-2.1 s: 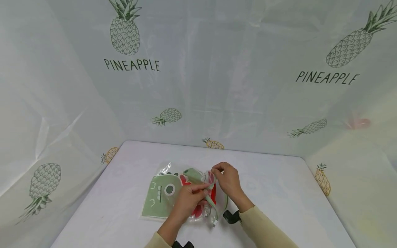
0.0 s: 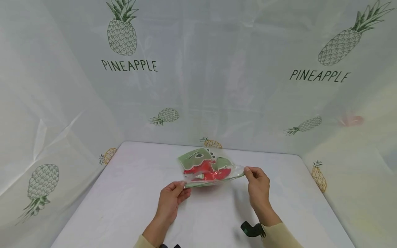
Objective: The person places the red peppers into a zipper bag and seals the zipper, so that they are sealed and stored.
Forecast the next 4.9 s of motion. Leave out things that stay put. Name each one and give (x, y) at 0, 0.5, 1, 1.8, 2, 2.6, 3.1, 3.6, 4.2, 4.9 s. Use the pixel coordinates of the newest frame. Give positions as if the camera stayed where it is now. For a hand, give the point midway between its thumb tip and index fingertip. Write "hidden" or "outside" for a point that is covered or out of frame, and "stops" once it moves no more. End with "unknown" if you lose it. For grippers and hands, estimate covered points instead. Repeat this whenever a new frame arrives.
left hand: (185, 186) (182, 176) (177, 186) (176, 201) (177, 202) (176, 200) (179, 203) (178, 202) (178, 203) (179, 205)
right hand: (247, 170) (244, 184) (240, 194) (240, 188) (241, 190) (242, 192) (236, 192) (231, 190) (188, 202) (179, 204)

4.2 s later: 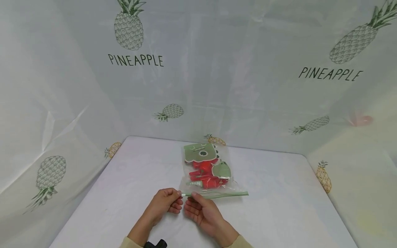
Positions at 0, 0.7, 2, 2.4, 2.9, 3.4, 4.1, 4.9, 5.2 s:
right hand: (191, 198) (182, 200) (185, 198) (187, 196) (189, 196) (189, 196) (192, 195) (197, 196) (198, 197)

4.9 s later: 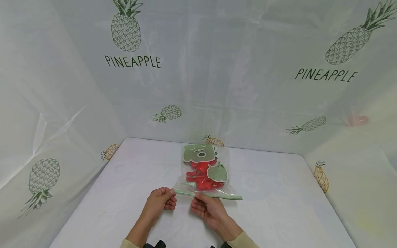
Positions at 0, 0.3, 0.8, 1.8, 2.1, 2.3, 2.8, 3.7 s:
right hand: (195, 198) (196, 198) (200, 199) (214, 200) (216, 200) (218, 200) (223, 201) (234, 205)

